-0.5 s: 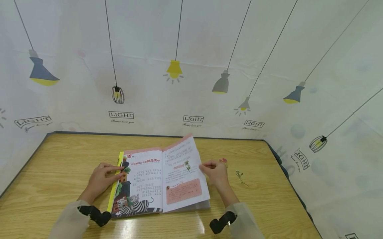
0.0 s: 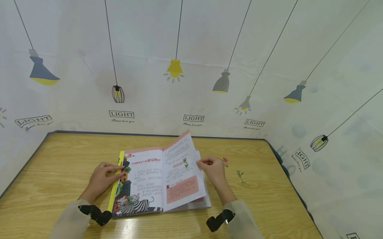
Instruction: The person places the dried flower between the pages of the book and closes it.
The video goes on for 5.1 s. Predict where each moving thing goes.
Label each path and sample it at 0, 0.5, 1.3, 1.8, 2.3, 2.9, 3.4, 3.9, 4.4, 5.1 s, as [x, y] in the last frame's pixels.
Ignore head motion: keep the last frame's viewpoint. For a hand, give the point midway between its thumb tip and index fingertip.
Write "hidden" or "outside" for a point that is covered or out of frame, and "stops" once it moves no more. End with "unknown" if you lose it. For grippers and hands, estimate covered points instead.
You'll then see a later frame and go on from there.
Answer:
dried flower with pale bloom and leafy stem: [186, 163] [178, 163] [164, 173] [164, 173] hidden hidden hidden hidden hidden hidden
left hand: [128, 167] [128, 167] [128, 168] [128, 168] [128, 168] [128, 167] [128, 167] [127, 167] [126, 166] [120, 160]
right hand: [199, 160] [195, 158] [186, 155] [177, 154] [166, 153] [154, 156] [144, 160] [135, 165] [128, 170] [124, 176]

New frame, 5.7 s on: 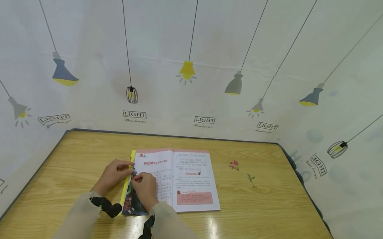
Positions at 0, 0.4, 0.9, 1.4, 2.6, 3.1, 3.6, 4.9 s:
right hand: [135, 177] [135, 177] [136, 177] [144, 172] [195, 165] [211, 168] [228, 172] [251, 177]

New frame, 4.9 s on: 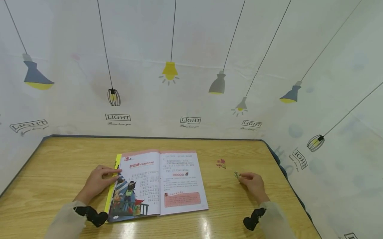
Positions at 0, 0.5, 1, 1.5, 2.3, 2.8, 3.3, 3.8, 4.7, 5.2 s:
dried green leafy sprig: [238, 177] [239, 177] [239, 176] [239, 176] [240, 176] [237, 176] [238, 176] [236, 175] [228, 172] [219, 171]
right hand: [238, 174] [239, 177] [239, 178] [238, 179] [239, 178] [239, 179] [239, 179] [239, 178] [232, 174] [223, 172]

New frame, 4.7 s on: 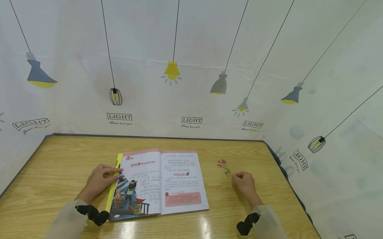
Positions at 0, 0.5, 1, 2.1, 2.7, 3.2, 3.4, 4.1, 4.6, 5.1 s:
dried green leafy sprig: [229, 173] [220, 171] [211, 170] [195, 171] [187, 173] stops
right hand: [232, 174] [224, 172] [215, 172] [199, 173] [191, 176] [189, 175] [191, 173] [200, 173] stops

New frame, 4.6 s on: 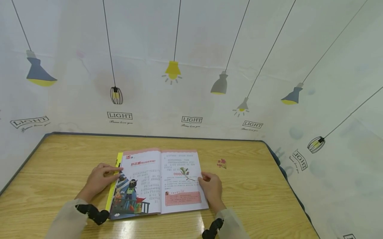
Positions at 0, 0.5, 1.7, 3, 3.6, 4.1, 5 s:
dried green leafy sprig: [186, 173] [186, 173] [186, 173] [186, 169] [183, 166] [180, 166] [166, 173]
right hand: [200, 173] [200, 171] [201, 171] [202, 167] [199, 163] [195, 159] [185, 156]

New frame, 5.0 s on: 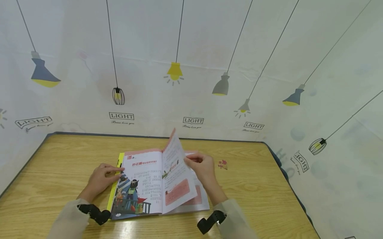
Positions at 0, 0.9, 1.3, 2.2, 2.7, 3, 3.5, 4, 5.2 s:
right hand: [186, 156] [171, 154] [165, 154] [146, 160] [140, 164] [136, 167] [131, 172] [128, 176] [126, 180]

